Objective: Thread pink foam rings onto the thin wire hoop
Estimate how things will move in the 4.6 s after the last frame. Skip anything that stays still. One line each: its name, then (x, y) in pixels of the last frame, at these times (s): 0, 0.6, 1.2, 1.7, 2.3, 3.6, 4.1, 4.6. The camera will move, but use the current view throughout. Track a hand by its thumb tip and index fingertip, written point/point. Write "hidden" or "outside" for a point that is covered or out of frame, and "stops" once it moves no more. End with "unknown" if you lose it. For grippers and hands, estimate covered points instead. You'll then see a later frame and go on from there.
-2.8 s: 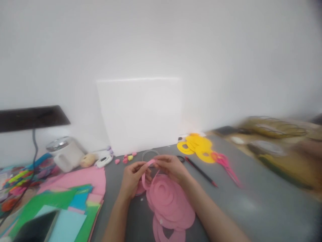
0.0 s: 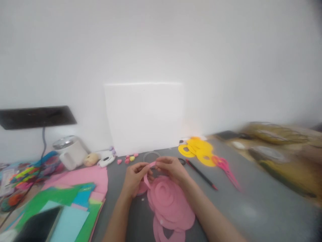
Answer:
pink paper spiral strip: (149, 168) (150, 168) (150, 169) (149, 169) (150, 171) (150, 174) stops
left hand: (151, 166)/(152, 167) (151, 166)/(152, 167) (151, 166)/(152, 168) (148, 163)/(151, 169) (149, 165)/(151, 167) (152, 166)/(154, 173) (149, 167)/(152, 167) (150, 167)/(152, 167)

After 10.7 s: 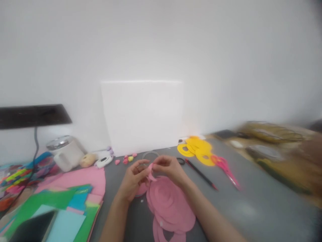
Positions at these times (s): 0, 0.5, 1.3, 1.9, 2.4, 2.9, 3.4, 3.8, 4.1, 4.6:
left hand: (151, 169)/(150, 163) (150, 168)/(152, 167) (151, 169)/(152, 169) (151, 167)/(151, 167) (148, 163)/(149, 162) (149, 166)/(151, 163) (151, 168)/(151, 165) (152, 168)/(151, 165) (151, 168)/(148, 162) (152, 168)/(151, 165)

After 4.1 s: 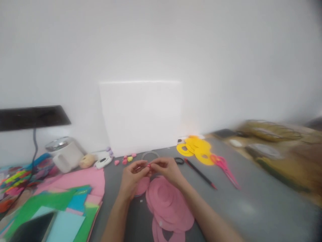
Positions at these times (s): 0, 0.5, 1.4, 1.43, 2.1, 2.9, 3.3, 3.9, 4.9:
pink paper spiral strip: (148, 166) (149, 166) (149, 167) (149, 167) (150, 166) (151, 164) (151, 163) (151, 164) (134, 157)
left hand: (150, 168)/(147, 163) (151, 168)/(150, 165) (152, 170)/(149, 165) (152, 170)/(150, 166) (152, 167)/(151, 163) (152, 164)/(150, 159) (153, 165)/(151, 158) (152, 167)/(152, 161) (135, 160)/(135, 156)

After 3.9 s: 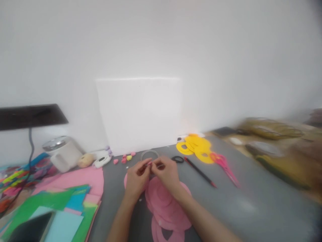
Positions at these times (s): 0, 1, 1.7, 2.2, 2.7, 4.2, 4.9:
pink paper spiral strip: (150, 163) (133, 156) (136, 158) (141, 159) (139, 157) (131, 155) (136, 156)
thin white tape roll: (150, 155) (150, 155) (150, 155) (148, 160) (147, 160) (135, 154) (141, 156)
black-handled scissors: (177, 159) (177, 159) (167, 161) (167, 164) (162, 163) (161, 158) (154, 161)
left hand: (151, 165)/(152, 160) (135, 158)/(134, 154) (138, 160)/(138, 155) (143, 160)/(142, 156) (141, 159)/(140, 155) (130, 158)/(129, 152) (139, 159)/(138, 153)
right hand: (154, 164)/(152, 168) (151, 170)/(145, 169) (173, 161)/(169, 158) (177, 162)/(172, 160) (167, 159)/(161, 157) (157, 158)/(159, 144) (161, 163)/(150, 153)

